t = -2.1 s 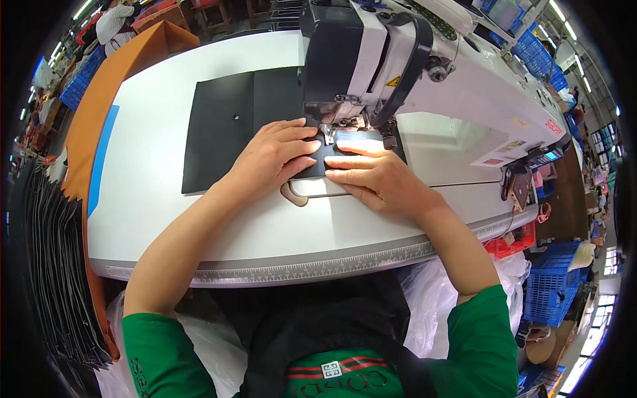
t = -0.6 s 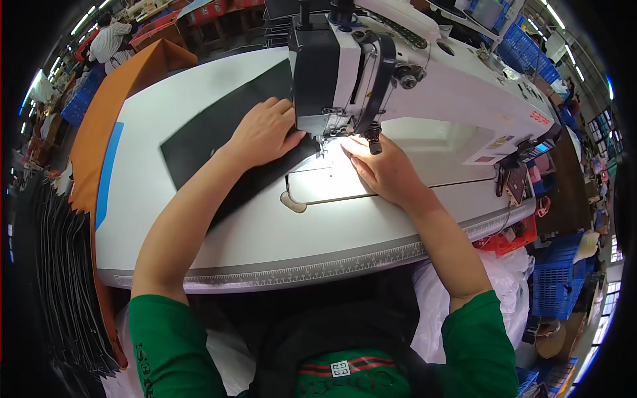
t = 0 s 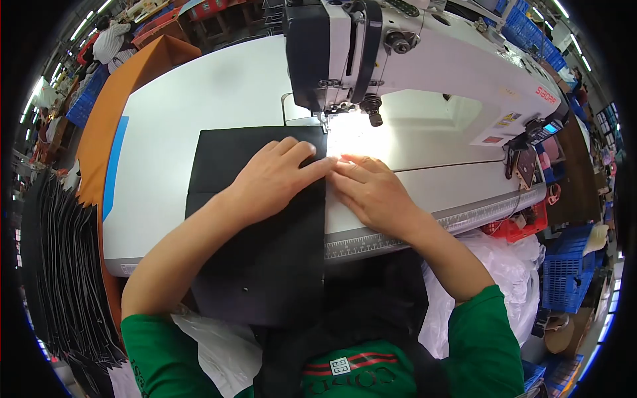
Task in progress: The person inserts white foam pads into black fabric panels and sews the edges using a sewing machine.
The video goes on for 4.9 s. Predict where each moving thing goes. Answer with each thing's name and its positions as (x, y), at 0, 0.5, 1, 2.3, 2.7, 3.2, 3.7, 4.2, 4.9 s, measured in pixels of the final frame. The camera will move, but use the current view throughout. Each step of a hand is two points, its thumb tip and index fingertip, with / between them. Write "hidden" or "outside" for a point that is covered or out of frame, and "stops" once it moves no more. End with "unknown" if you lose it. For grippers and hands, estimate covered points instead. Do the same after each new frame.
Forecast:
black fabric panel: (259, 224) (256, 211) (259, 213) (266, 200) (266, 193) (266, 169) (261, 144) (257, 122) (259, 89)
left hand: (307, 172)/(313, 165) (304, 168)/(310, 159) (316, 169)/(317, 159) (321, 208)/(332, 193) (321, 198)/(331, 179) (322, 193)/(329, 178) (322, 199)/(333, 183) (321, 192)/(331, 172) (309, 144)/(311, 133)
right hand: (338, 193)/(329, 176) (323, 191)/(315, 181) (331, 196)/(332, 192) (348, 221)/(336, 213) (350, 218)/(335, 211) (351, 217)/(334, 207) (351, 214)/(335, 205) (347, 210)/(333, 200) (346, 210)/(329, 191)

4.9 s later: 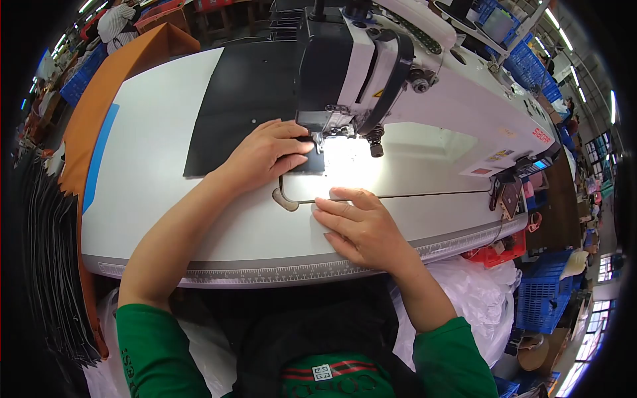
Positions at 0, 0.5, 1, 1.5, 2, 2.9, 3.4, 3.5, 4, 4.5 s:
black fabric panel: (259, 99) (255, 88) (253, 88) (150, 99) (118, 104) stops
left hand: (302, 162)/(305, 150) (302, 141)/(297, 134) (284, 147)/(285, 120) (183, 107)/(172, 98) (144, 118)/(136, 111) unknown
right hand: (334, 233)/(319, 213) (333, 232)/(318, 214) (352, 250)/(344, 236) (357, 256)/(350, 240) (361, 260)/(356, 236) (297, 256)/(287, 234) stops

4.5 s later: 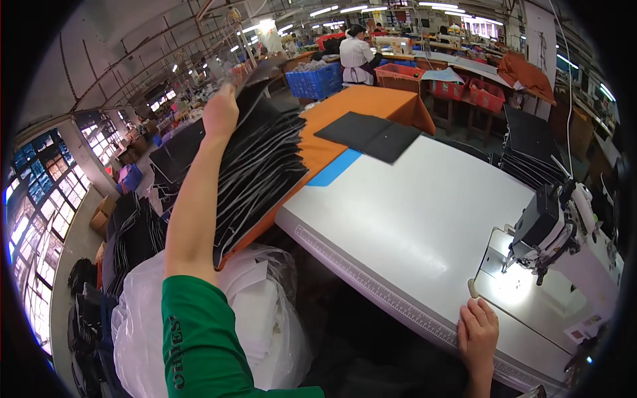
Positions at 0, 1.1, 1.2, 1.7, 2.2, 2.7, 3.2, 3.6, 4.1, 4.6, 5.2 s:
black fabric panel: (231, 99) (379, 247) (379, 248) (385, 248) (385, 248) (392, 246) (390, 246) (389, 245) (396, 237) (395, 233) (396, 229)
white foam pad: hidden (235, 272) (234, 263) (339, 275) (396, 291) (407, 321) (399, 325) (398, 328) (363, 300) (367, 286) (368, 276)
left hand: (236, 92)/(234, 92) (226, 275)/(225, 271) (217, 263)/(217, 256) (316, 265)/(321, 264) (380, 296)/(390, 282) (350, 281)/(365, 260) (342, 280)/(360, 262) (343, 269)/(355, 259) (354, 266)/(364, 258) (352, 260)/(363, 247) (349, 258)/(364, 246)
right hand: (463, 323)/(466, 309) (412, 288)/(407, 276) (411, 289)/(406, 276) (371, 302)/(361, 293) (392, 311)/(384, 294) (432, 325)/(428, 308) (421, 329)/(417, 311) (419, 332)/(415, 315) (383, 293)/(373, 278) (388, 265)/(385, 253) (390, 247)/(394, 230)

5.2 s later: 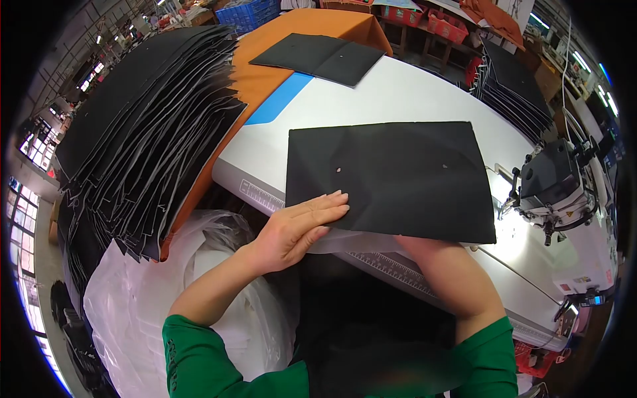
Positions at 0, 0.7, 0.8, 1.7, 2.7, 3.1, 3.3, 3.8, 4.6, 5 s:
black fabric panel: (390, 179) (391, 185) (391, 185) (486, 283) (503, 278) (503, 277) (506, 275) (507, 275) (509, 275) (516, 278)
left hand: (324, 226)/(344, 206) (335, 160)/(343, 147) (339, 161)/(345, 148) (470, 278)/(487, 249) (489, 262)/(500, 230) (492, 261)/(498, 230) (493, 258)/(499, 226) (494, 260)/(501, 228) (490, 258)/(499, 231) (456, 308)/(478, 294)
right hand: (376, 201)/(378, 176) (372, 189)/(373, 161) (365, 185)/(364, 160) (503, 260)/(515, 244) (513, 235)/(505, 224) (512, 234)/(503, 222) (522, 233)/(521, 225) (531, 230)/(534, 227) (490, 302)/(500, 287) (457, 350)/(468, 339)

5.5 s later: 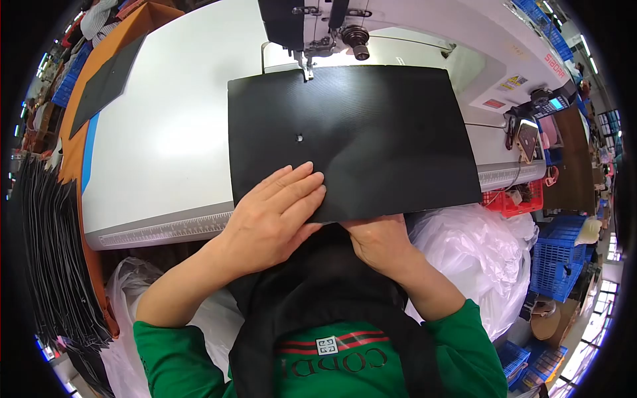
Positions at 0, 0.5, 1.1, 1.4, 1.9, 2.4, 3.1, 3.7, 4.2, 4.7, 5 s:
black fabric panel: (350, 142) (350, 143) (349, 134) (346, 115) (340, 86) (333, 66) (329, 44) (331, 38) (311, 64) (269, 159) (269, 157)
left hand: (313, 224)/(321, 191) (305, 220)/(318, 196) (290, 213)/(308, 194) (288, 192)/(306, 174) (290, 151)/(303, 136) (284, 120)/(299, 106) (282, 81)/(290, 72) (280, 75)/(283, 68) (277, 75)/(275, 67) (227, 209)/(212, 200) (304, 147)/(298, 109)
right hand: (346, 219)/(328, 205) (367, 198)/(353, 182) (343, 180)/(322, 171) (341, 166)/(315, 153) (340, 140)/(312, 127) (346, 122)/(324, 116) (335, 87)/(317, 83) (343, 90)/(355, 89) (370, 64)/(366, 52) (347, 95)/(352, 76) (342, 93)/(329, 81)

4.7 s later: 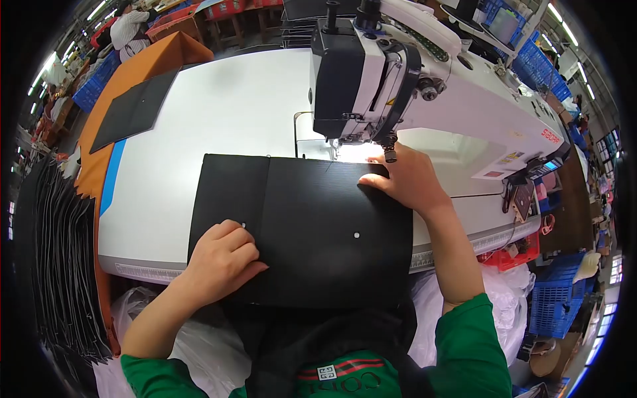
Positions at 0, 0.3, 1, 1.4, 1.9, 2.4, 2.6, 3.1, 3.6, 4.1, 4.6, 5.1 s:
black fabric panel: (301, 231) (300, 228) (303, 225) (305, 221) (306, 226) (312, 232) (322, 237) (338, 247) (336, 248) (312, 237) (300, 238) (295, 235)
white foam pad: hidden hidden hidden hidden hidden hidden hidden (458, 341) (462, 350) (352, 343) (323, 322) (301, 311)
left hand: (260, 269)/(249, 261) (332, 223)/(330, 191) (340, 215)/(333, 169) (340, 210)/(331, 167) (340, 218)/(332, 174) (338, 214)/(332, 169) (336, 210)/(336, 167) (302, 297)/(339, 264) (312, 287)/(323, 280) (308, 279)/(311, 277) (309, 292)/(315, 288) (281, 290)/(286, 279)
right hand: (369, 177)/(374, 158) (366, 175)/(355, 164) (358, 164)/(352, 161) (373, 157)/(382, 157) (380, 146)/(387, 143) (356, 193)/(363, 180) (356, 224)/(355, 205) (464, 339)/(480, 328) (461, 358)/(481, 349) (389, 350)/(385, 337) (347, 308)/(340, 293) (333, 321)/(317, 307)

